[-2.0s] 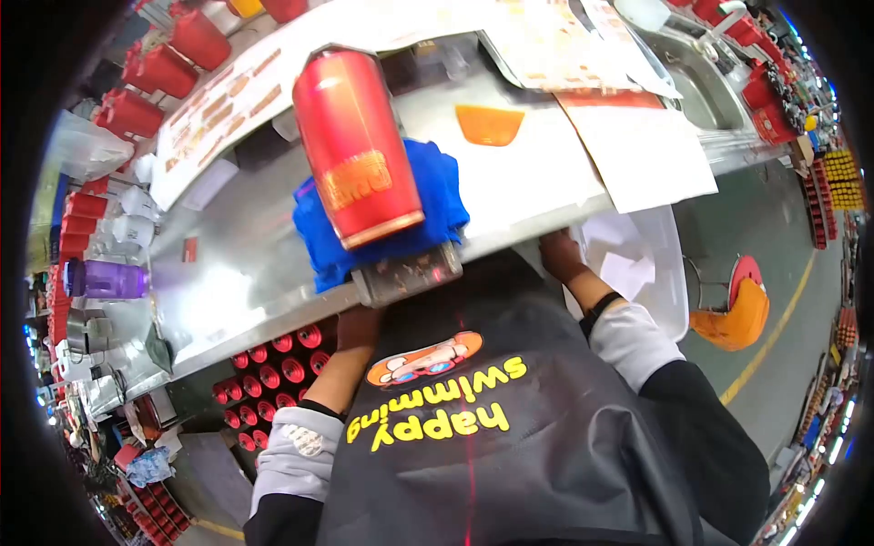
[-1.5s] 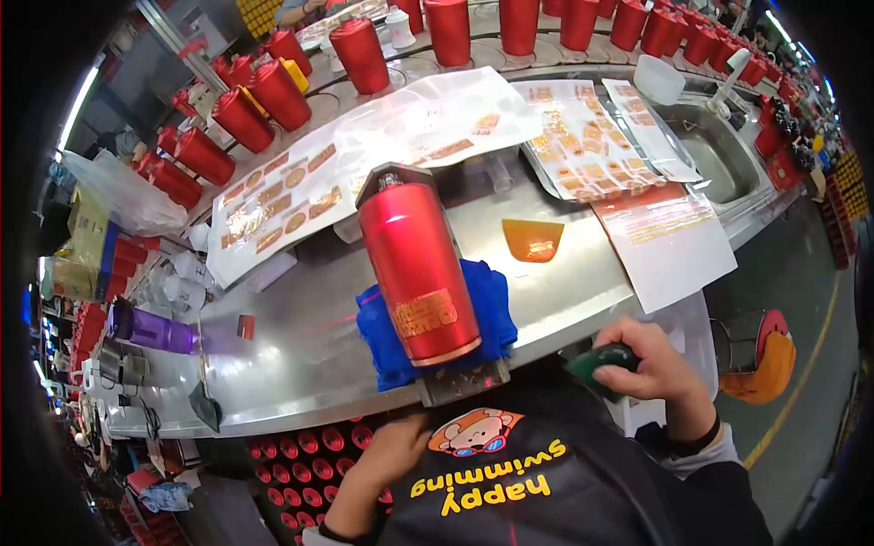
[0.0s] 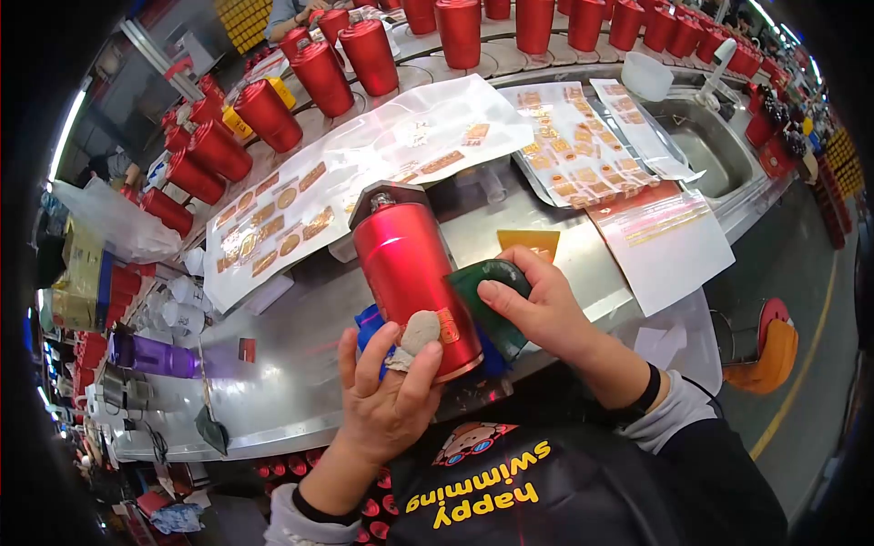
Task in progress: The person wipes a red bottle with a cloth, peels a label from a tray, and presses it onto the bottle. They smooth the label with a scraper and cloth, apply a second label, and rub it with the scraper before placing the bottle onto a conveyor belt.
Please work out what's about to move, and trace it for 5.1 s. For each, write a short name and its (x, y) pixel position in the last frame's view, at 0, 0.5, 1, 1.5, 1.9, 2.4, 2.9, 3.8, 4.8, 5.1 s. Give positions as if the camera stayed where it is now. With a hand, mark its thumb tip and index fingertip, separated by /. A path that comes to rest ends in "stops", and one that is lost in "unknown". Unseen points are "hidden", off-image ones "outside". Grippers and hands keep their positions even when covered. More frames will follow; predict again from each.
dark green scraper: (489, 300) (485, 304) (485, 306) (501, 308) (457, 399) (456, 395) (461, 392) (491, 380) (509, 274) (510, 287)
left hand: (435, 374)/(433, 348) (429, 379)/(414, 351) (433, 371)/(442, 329) (444, 370)/(431, 319) (429, 371)/(414, 316) (443, 370)/(387, 321) (448, 357)/(406, 311) (447, 375)/(377, 318) (462, 367)/(381, 314) (461, 370)/(376, 313)
right hand: (480, 289)/(486, 283) (476, 294)/(480, 287) (477, 294)/(484, 287) (493, 327)/(498, 302) (486, 404)/(477, 398) (483, 399)/(478, 397) (481, 393)/(478, 392) (517, 381)/(506, 378) (506, 249)/(495, 243) (505, 268)/(495, 256)

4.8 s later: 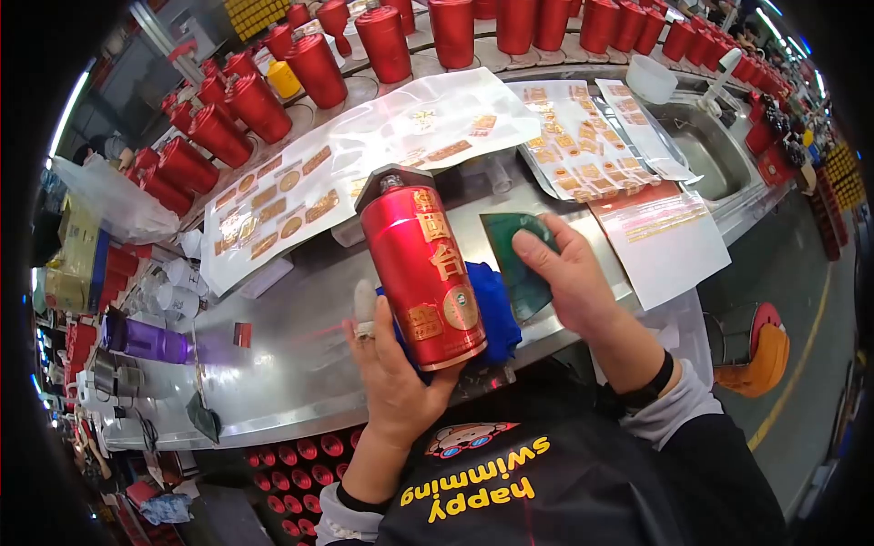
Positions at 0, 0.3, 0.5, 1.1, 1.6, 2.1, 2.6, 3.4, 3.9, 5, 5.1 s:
red bottle with gold lettering: (421, 273) (423, 271) (419, 271) (421, 272) (425, 272) (422, 273) (417, 274) (408, 292) (408, 295) (420, 274) (415, 272)
dark green scraper: (519, 259) (518, 273) (467, 290) (480, 289) (498, 282) (530, 285) (572, 312) hidden hidden (443, 157) (431, 173)
small gold lettering label: hidden hidden hidden hidden hidden hidden hidden hidden (595, 88) (439, 240) (433, 257)
left hand: (467, 352)/(389, 296) (467, 355)/(383, 295) (470, 351)/(391, 291) (462, 354)/(380, 294) (461, 355)/(382, 296) (461, 355)/(382, 297) (447, 359)/(381, 306) (444, 361)/(357, 309) (443, 367)/(365, 315) (462, 357)/(375, 281) (463, 359)/(372, 278)
right hand: (518, 234)/(504, 230) (515, 253)/(503, 243) (452, 292)/(458, 263) (473, 279)/(474, 265) (489, 296)/(493, 272) (520, 277)/(527, 256) (566, 311)/(563, 289) (652, 122)/(655, 118) (597, 91)/(601, 89) (451, 233)/(466, 205) (446, 245)/(448, 220)

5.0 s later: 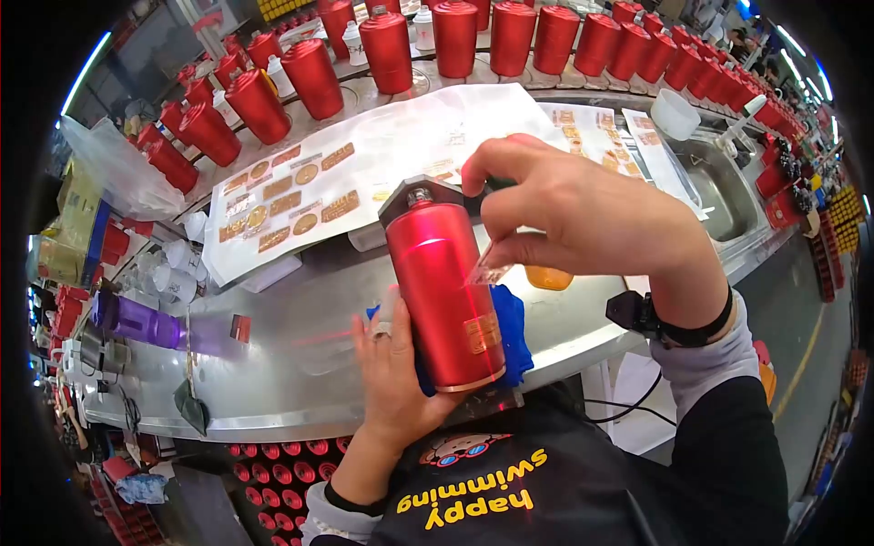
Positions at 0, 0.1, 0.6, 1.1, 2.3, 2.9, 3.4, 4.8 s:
dark green scraper: (497, 184) (485, 200) hidden hidden (492, 272) (489, 263) (491, 256) (492, 269)
small gold lettering label: (482, 270) (477, 288) (451, 289) (445, 282) (441, 283) (440, 280) stops
left hand: (476, 379)/(400, 298) (477, 382)/(400, 296) (446, 314)/(375, 241) (423, 270)/(388, 225) (432, 282)/(387, 235) (432, 269)/(389, 223) (427, 267)/(388, 223) (424, 319)/(391, 238)
right hand: (495, 265)/(514, 238) (492, 277)/(497, 252) (437, 270)/(447, 247) (470, 296)/(456, 260) (467, 319)/(449, 269) (465, 315)/(450, 257) (461, 305)/(449, 245) (463, 315)/(456, 255)

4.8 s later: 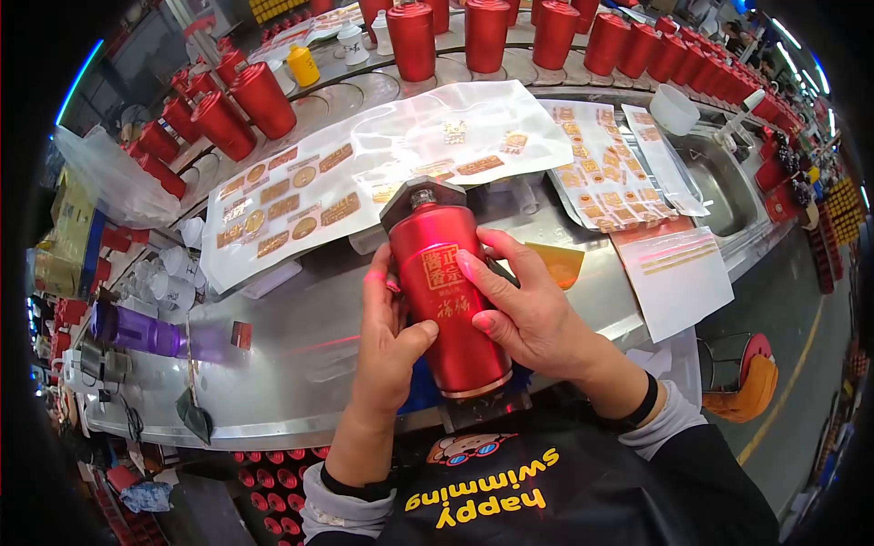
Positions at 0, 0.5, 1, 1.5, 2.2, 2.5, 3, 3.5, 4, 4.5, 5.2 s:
dark green scraper: (500, 273) (501, 274) (502, 271) (534, 301) (529, 313) (529, 314) (517, 346) (500, 359) stops
left hand: (432, 326)/(395, 242) (443, 320)/(398, 243) (441, 301)/(392, 239) (451, 286)/(391, 224) (432, 252)/(398, 217) (446, 267)/(394, 218) (435, 272)/(391, 220) stops
right hand: (472, 320)/(463, 260) (473, 322)/(463, 262) (475, 322)/(464, 260) (528, 298)/(523, 260) (526, 302)/(526, 275) (526, 300)/(527, 276) (511, 322)/(508, 294) (497, 330)/(496, 308) (499, 327)/(499, 309) (498, 331)/(498, 309) (501, 335)/(498, 312)

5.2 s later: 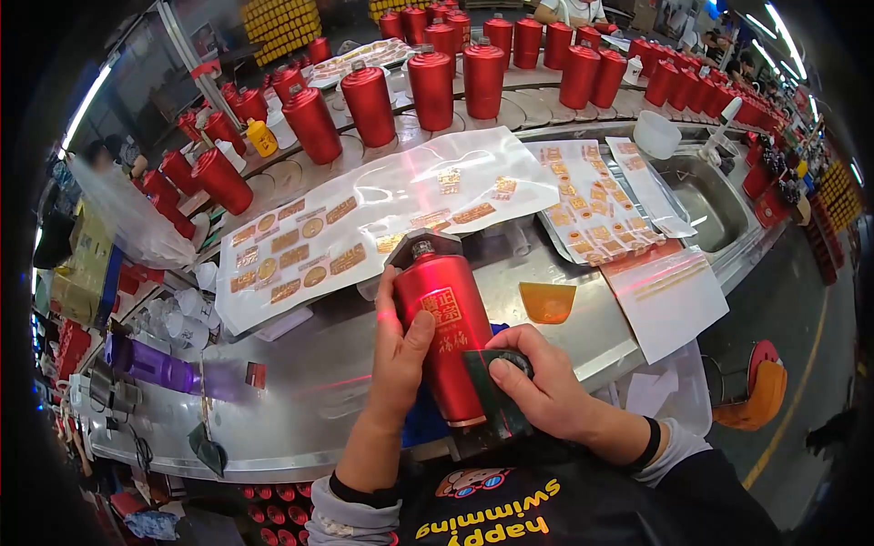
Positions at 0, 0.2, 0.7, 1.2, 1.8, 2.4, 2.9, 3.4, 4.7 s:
dark green scraper: (497, 389) (503, 382) hidden hidden hidden hidden (500, 283) (442, 253) (480, 314)
left hand: (432, 314)/(395, 269) (439, 316)/(391, 269) (429, 306)/(398, 266) (421, 293)/(401, 265) (443, 298)/(398, 268) (423, 297)/(404, 267) (486, 370)/(461, 306) (484, 413)/(413, 360) (463, 432)/(463, 386)
right hand: (495, 366)/(492, 346) (502, 361)/(498, 340) (498, 351)/(459, 310) (492, 348)/(460, 304) (493, 333)/(459, 282) (489, 336)/(457, 288) (498, 295)/(500, 266) (438, 268)/(433, 249) (472, 334)/(468, 315)

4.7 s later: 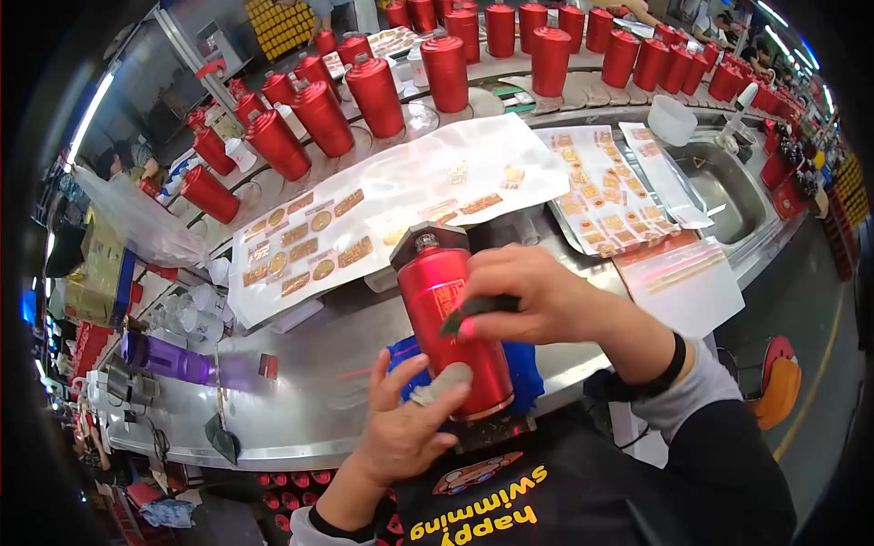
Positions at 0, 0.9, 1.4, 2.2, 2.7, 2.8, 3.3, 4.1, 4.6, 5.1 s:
red bottle with gold lettering: (455, 328) (458, 375) (239, 478) (214, 449) (198, 523) (208, 524) (237, 466) (262, 451) stops
dark green scraper: (478, 311) (438, 351) (444, 398) (334, 452) (265, 470) (266, 466) (273, 448) hidden hidden hidden
small gold lettering label: (452, 303) (300, 422) (240, 467) (224, 429) (192, 518) (205, 515) hidden hidden hidden hidden
left hand: (461, 428)/(463, 382) (427, 268)/(435, 276) (158, 468)/(164, 450) (176, 414)/(166, 412) (159, 542)/(156, 534) (177, 534)/(175, 532) (228, 462)/(227, 467) (263, 447)/(261, 449) (309, 444)/(304, 442) (297, 419)/(295, 418)
right hand: (470, 332)/(465, 312) (453, 363)/(444, 350) (431, 392)/(433, 366) (319, 450)/(320, 432) (284, 483)/(259, 479) (287, 484)/(257, 473) (298, 469)/(268, 461) stops

